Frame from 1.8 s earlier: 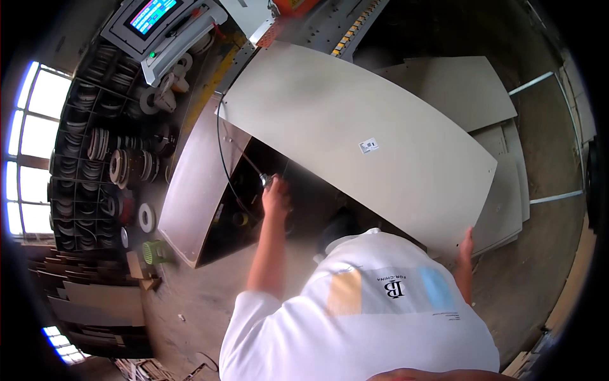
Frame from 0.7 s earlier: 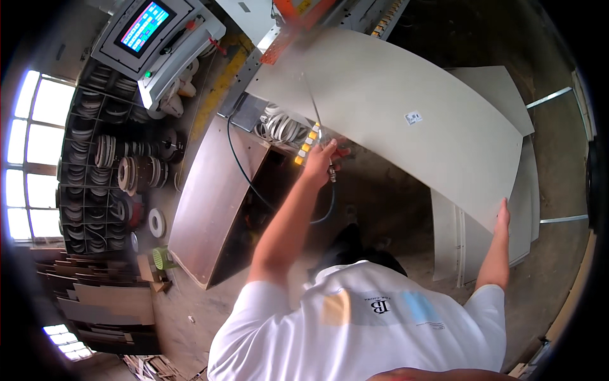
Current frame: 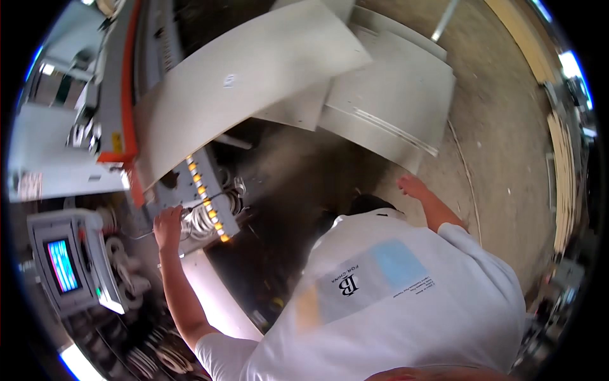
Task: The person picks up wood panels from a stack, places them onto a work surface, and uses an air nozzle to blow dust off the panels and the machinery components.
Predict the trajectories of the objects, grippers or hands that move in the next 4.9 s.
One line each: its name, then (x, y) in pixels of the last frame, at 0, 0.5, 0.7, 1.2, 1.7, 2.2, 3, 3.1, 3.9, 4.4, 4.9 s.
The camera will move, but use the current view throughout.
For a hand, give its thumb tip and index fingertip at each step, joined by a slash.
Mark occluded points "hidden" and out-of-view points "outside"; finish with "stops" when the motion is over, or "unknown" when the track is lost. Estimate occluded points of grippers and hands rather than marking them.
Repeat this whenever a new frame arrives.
air nozzle with hose: (183, 210) (381, 180) (341, 138) (415, 132) (421, 65) (415, 51) (299, 37) (312, 57) (311, 174) (172, 264) (124, 265)
left hand: (180, 213)/(182, 207) (372, 180)/(366, 176) (344, 150)/(340, 151) (403, 136)/(401, 136) (417, 66)/(413, 66) (415, 49)/(411, 51) (307, 36)/(311, 45) (318, 59)/(319, 66) (310, 187)/(307, 189) (190, 255)/(186, 250) (126, 255)/(125, 256)
right hand: (398, 180)/(400, 184) (407, 226)/(407, 219) (424, 214)/(421, 214) (426, 221)/(423, 223) (415, 230)/(409, 234) (410, 226)/(405, 231) (422, 210)/(419, 215) (426, 202)/(423, 207) (418, 197)/(416, 197) (389, 176)/(393, 177) (331, 175)/(334, 176)

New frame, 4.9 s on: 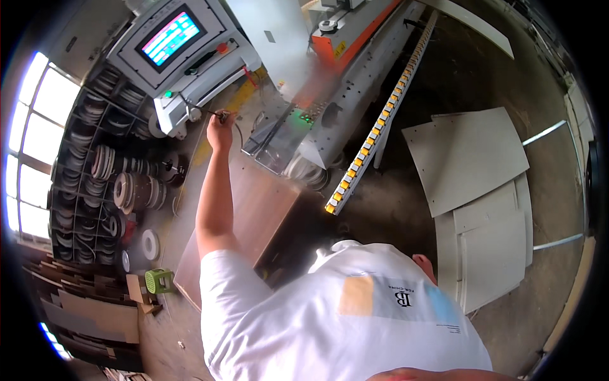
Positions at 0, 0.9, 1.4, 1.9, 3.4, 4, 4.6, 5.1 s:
wide light-grey wood panel with drilled holes: (468, 157) (468, 157) (468, 157) (450, 168) (462, 229) (465, 234) (464, 223) (438, 193)
left hand: (233, 113)/(228, 112) (389, 163)/(389, 166) (403, 166)/(399, 165) (410, 133)/(401, 130) (423, 287)/(419, 292) (447, 185)/(443, 191) (446, 185)/(446, 191) (399, 216)/(406, 215)
right hand: (416, 256)/(415, 257) (416, 288)/(414, 289) (416, 268)/(410, 272) (433, 215)/(428, 224) (453, 304)/(446, 300) (471, 327)/(462, 324) (469, 339)/(464, 333) (492, 310)/(486, 305)

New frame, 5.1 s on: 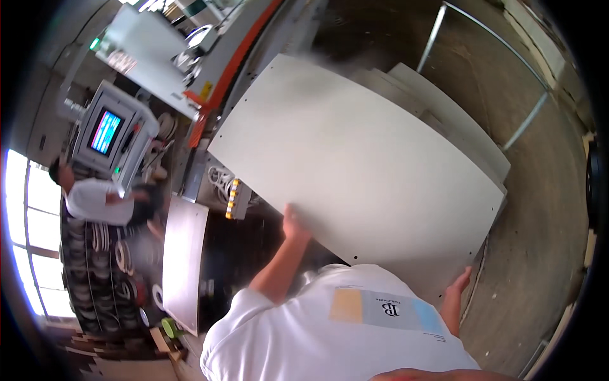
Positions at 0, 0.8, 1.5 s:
wide light-grey wood panel with drilled holes: (357, 167) (299, 192) (306, 164)
left hand: (287, 205)/(299, 202) (252, 240)/(257, 237) (264, 202)/(269, 204)
right hand: (468, 265)/(461, 261) (429, 226)/(430, 233) (430, 176)/(426, 182)

